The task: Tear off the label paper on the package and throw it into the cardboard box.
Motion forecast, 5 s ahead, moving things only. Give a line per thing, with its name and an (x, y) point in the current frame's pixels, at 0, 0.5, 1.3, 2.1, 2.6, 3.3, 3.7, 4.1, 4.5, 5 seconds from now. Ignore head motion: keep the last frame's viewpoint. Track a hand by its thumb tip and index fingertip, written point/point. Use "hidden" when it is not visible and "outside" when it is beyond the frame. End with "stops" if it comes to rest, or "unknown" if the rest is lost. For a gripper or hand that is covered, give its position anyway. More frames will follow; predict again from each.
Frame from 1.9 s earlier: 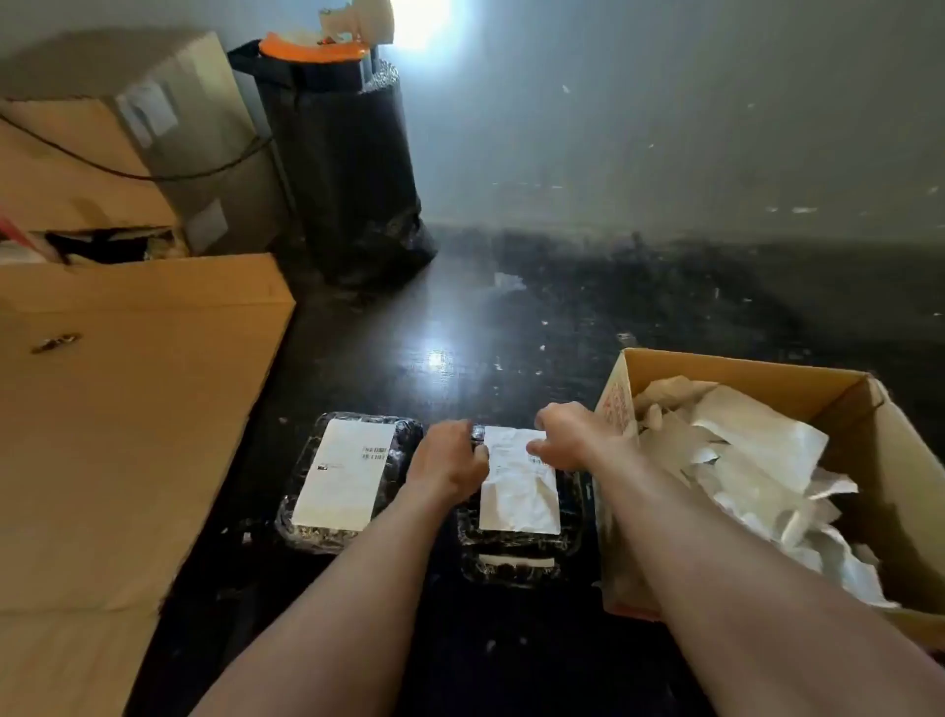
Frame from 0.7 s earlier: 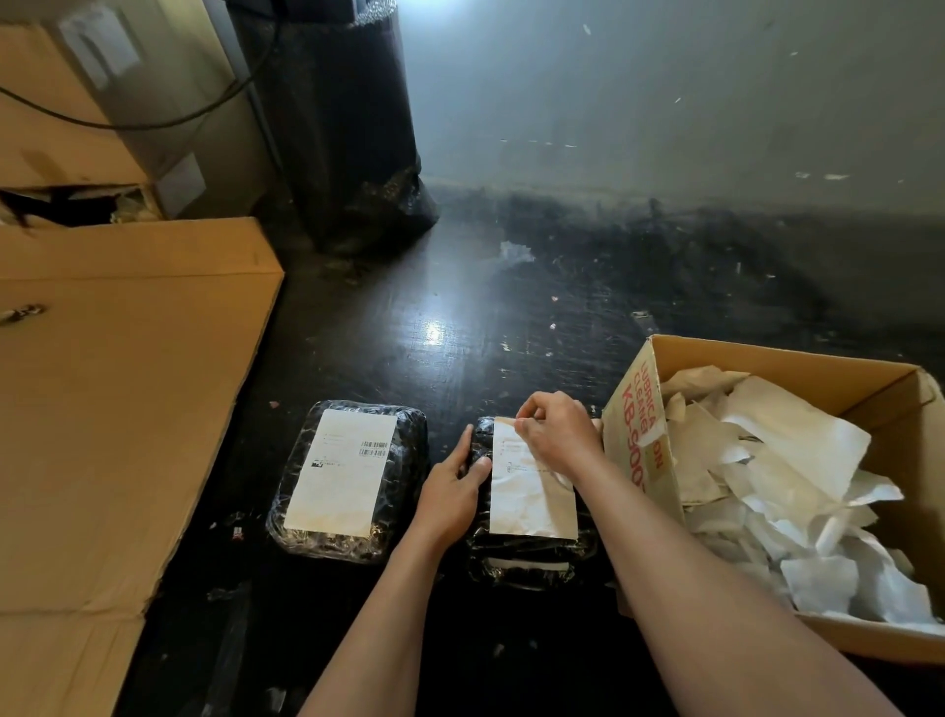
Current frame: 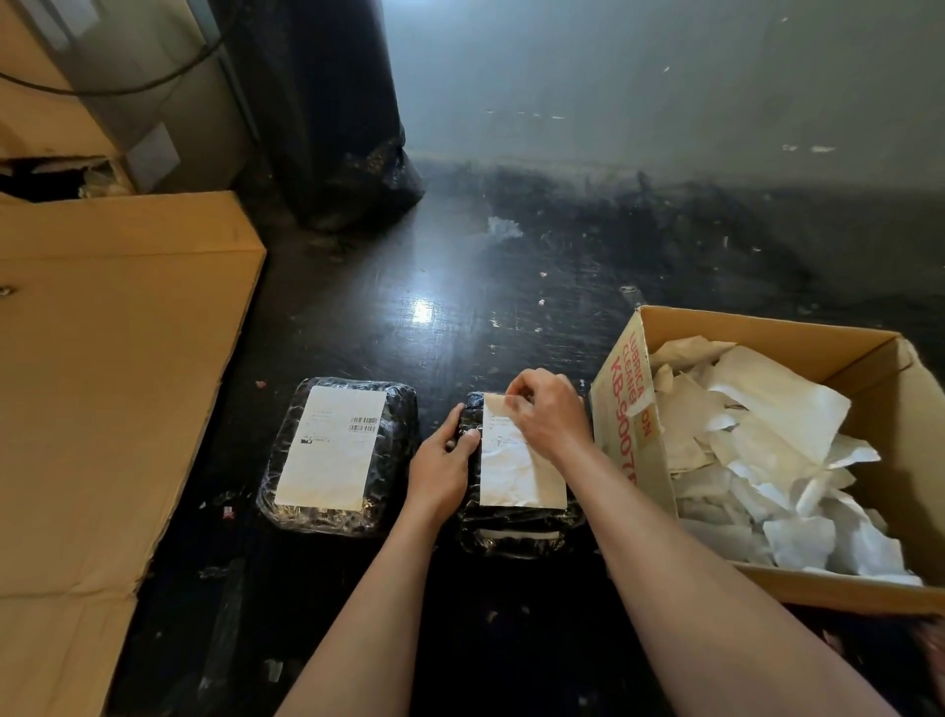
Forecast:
right hand: (511, 394)/(507, 402) (518, 401)/(506, 410) (527, 411)/(514, 416) (522, 403)/(519, 383) (519, 401)/(512, 401) (519, 409)/(515, 407) (520, 414)/(518, 411) stops

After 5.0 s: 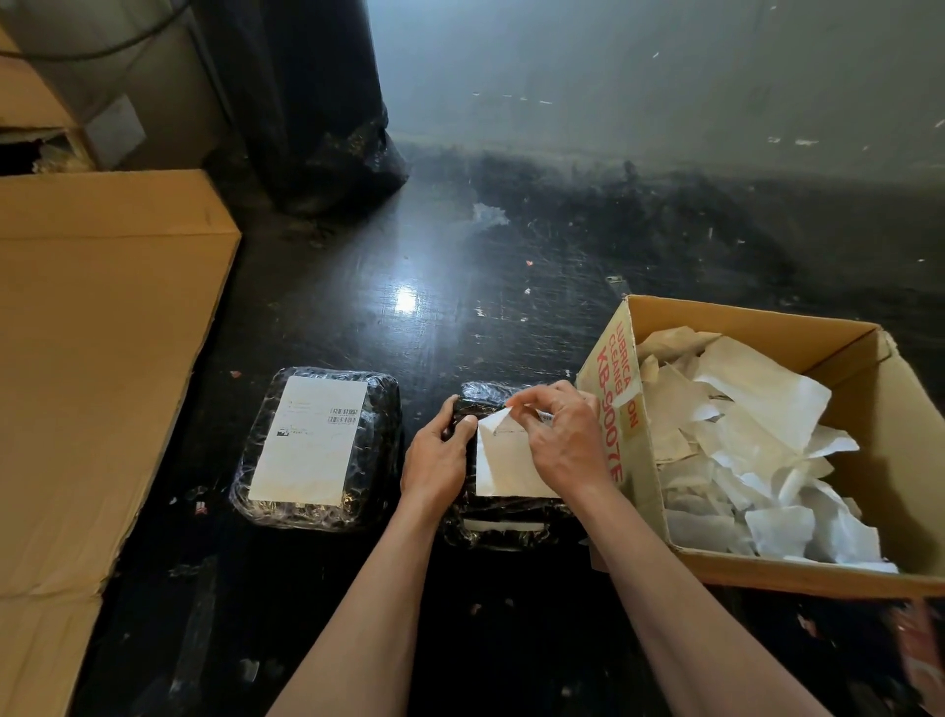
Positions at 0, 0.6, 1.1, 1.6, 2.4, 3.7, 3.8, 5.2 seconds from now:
white shipping label: (511, 455) (506, 449) (503, 449) (508, 451) (513, 454) (516, 461) (519, 462) (525, 473)
right hand: (510, 404)/(502, 403) (503, 408)/(496, 407) (501, 415)/(497, 412) (502, 419)/(498, 413) (519, 413)/(515, 416) (522, 425)/(521, 423) (522, 422)/(521, 419) (537, 438)/(534, 434)

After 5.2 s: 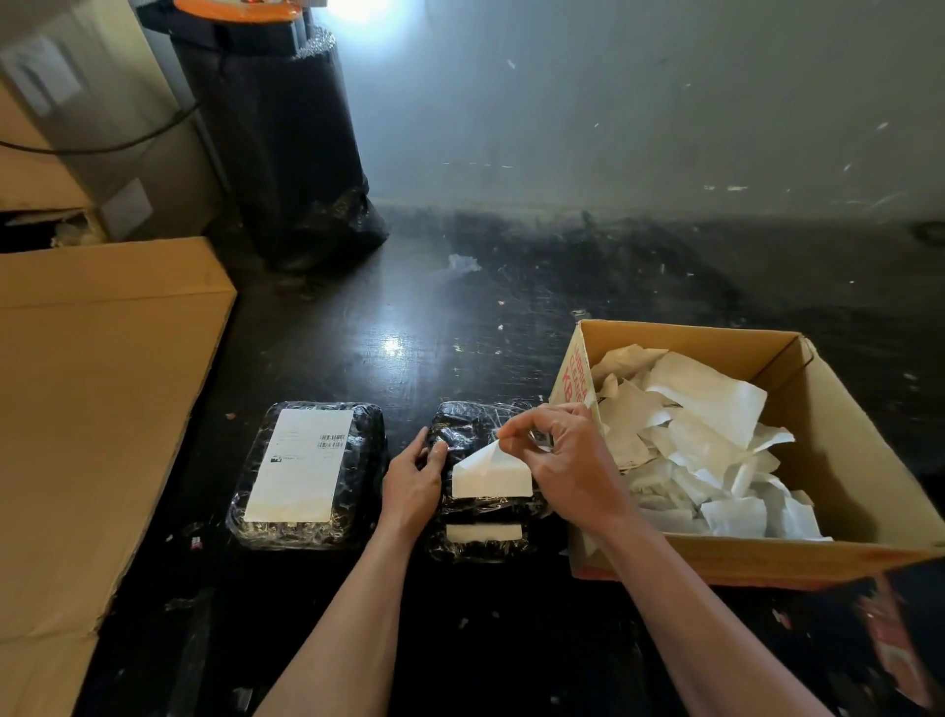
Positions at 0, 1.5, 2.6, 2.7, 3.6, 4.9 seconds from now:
white shipping label: (492, 470) (511, 450) (663, 367) (709, 367) (686, 450) (664, 432)
black plastic-wrapped package: (489, 461) (490, 470) (524, 472) stops
left hand: (447, 442)/(426, 424) (461, 458)/(434, 433) (514, 397)/(496, 371) (564, 387)/(543, 361) (613, 418)/(597, 378) (608, 422)/(599, 380)
right hand: (501, 439)/(498, 435) (521, 379)/(516, 370) (708, 311)/(710, 305) (759, 307)/(759, 297) (716, 410)/(712, 414) (669, 386)/(682, 385)

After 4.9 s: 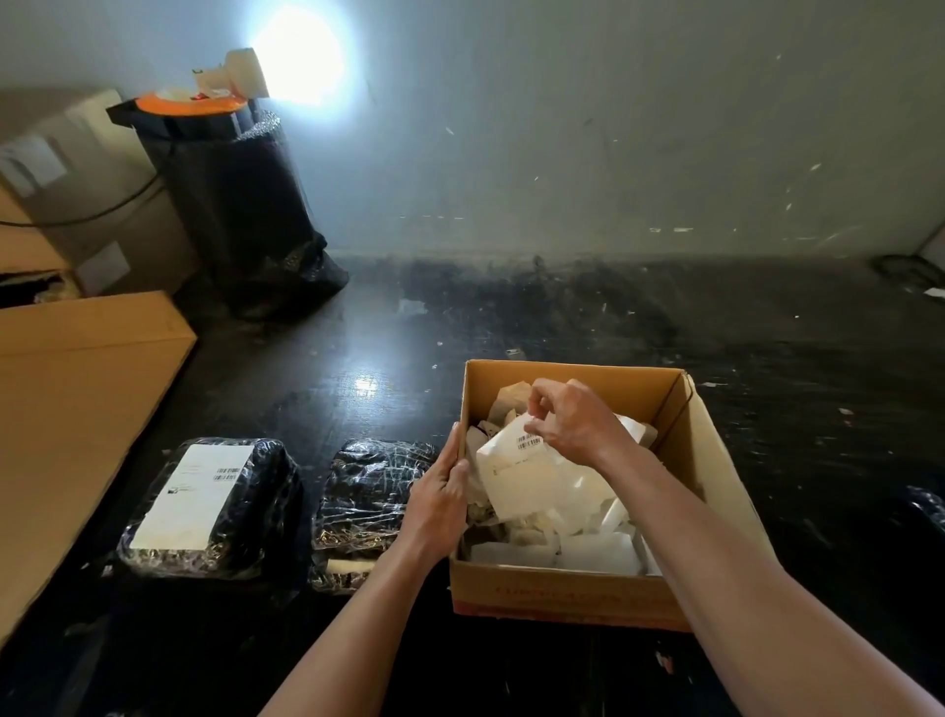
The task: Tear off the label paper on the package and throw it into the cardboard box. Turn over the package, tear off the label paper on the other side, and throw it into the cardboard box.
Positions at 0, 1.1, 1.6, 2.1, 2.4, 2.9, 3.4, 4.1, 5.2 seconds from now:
black plastic-wrapped package: (372, 495) (372, 495) (365, 497) (373, 494) (362, 514) (354, 636) (365, 690) (369, 690) (379, 683)
left hand: (461, 456)/(460, 416) (425, 458)/(431, 454) (305, 571)/(307, 560) (299, 642)/(296, 587) (295, 651)/(296, 591) (288, 663)/(294, 593) (286, 664)/(294, 595) (287, 620)/(298, 579) (335, 510)/(331, 480)
right hand: (522, 421)/(529, 420) (441, 451)/(455, 429) (355, 518)/(402, 483) (357, 511)/(442, 488) (345, 527)/(427, 483) (348, 670)/(417, 597) outside/(421, 671) (361, 686)/(419, 618) (404, 481)/(407, 458)

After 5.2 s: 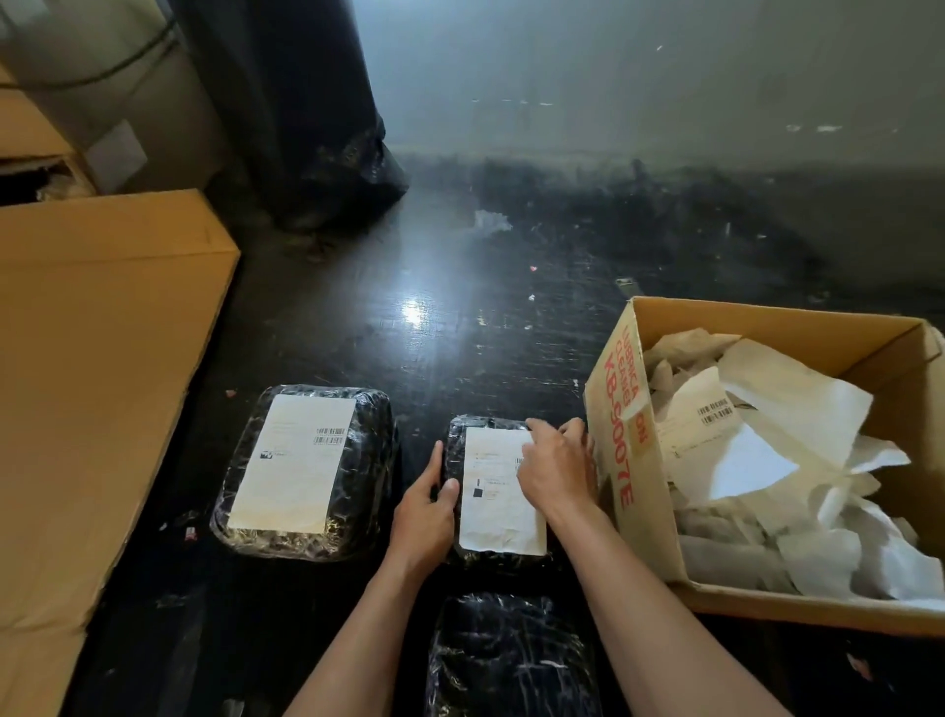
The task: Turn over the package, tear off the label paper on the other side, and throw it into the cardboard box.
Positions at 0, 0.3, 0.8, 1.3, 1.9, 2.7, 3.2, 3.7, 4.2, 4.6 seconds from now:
white shipping label: (502, 491) (501, 489) (500, 487) (497, 489) (496, 500) (497, 509) (494, 513) (499, 518) (501, 525) (507, 532)
right hand: (536, 446)/(532, 416) (532, 433)/(519, 434) (510, 430)/(514, 408) (495, 431)/(495, 433) (499, 448)/(497, 448) (502, 460)/(500, 452) (496, 461)/(493, 457) (501, 459)/(495, 457) (502, 467)/(496, 463) (513, 471)/(505, 468)

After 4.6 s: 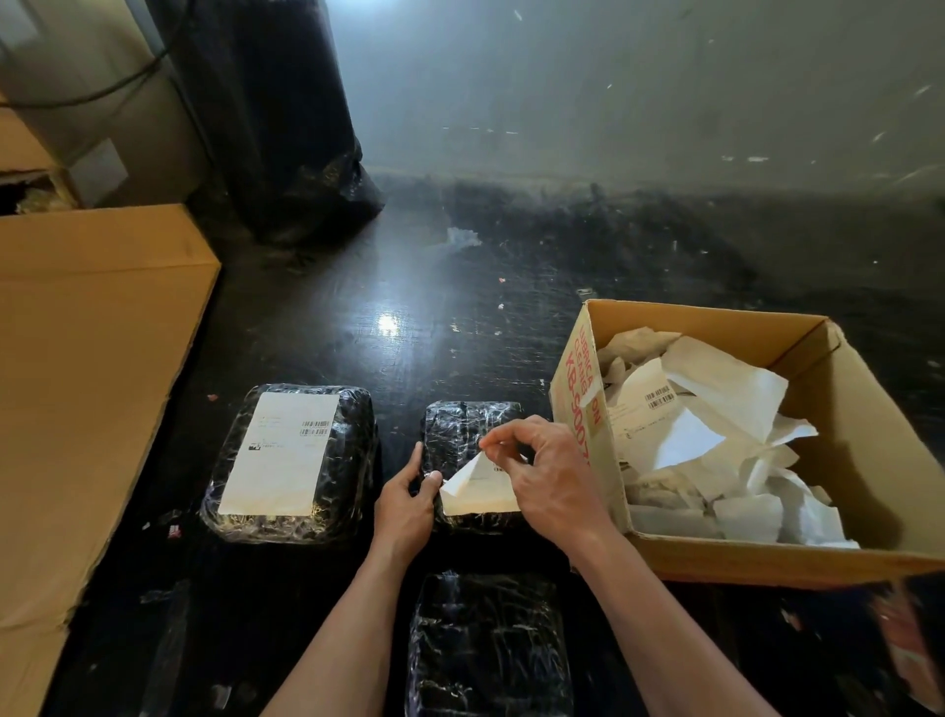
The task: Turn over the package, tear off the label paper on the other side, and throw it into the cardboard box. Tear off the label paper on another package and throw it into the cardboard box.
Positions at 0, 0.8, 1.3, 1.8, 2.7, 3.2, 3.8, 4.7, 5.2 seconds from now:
white shipping label: (478, 485) (482, 428) (609, 354) (757, 392) (770, 438) (765, 432) (720, 414) (663, 398) (663, 398)
left hand: (438, 470)/(420, 440) (446, 474)/(419, 442) (518, 417)/(494, 381) (627, 419)/(602, 375) (638, 427)/(608, 371) (633, 425)/(603, 370) (591, 412)/(567, 410) (230, 417)/(243, 408) (245, 429)/(249, 392)
right hand: (485, 449)/(477, 444) (506, 396)/(506, 363) (661, 328)/(651, 325) (812, 383)/(821, 359) (828, 434)/(832, 428) (855, 435)/(841, 409) (661, 428)/(660, 405) (302, 429)/(327, 431) (311, 422)/(326, 398)

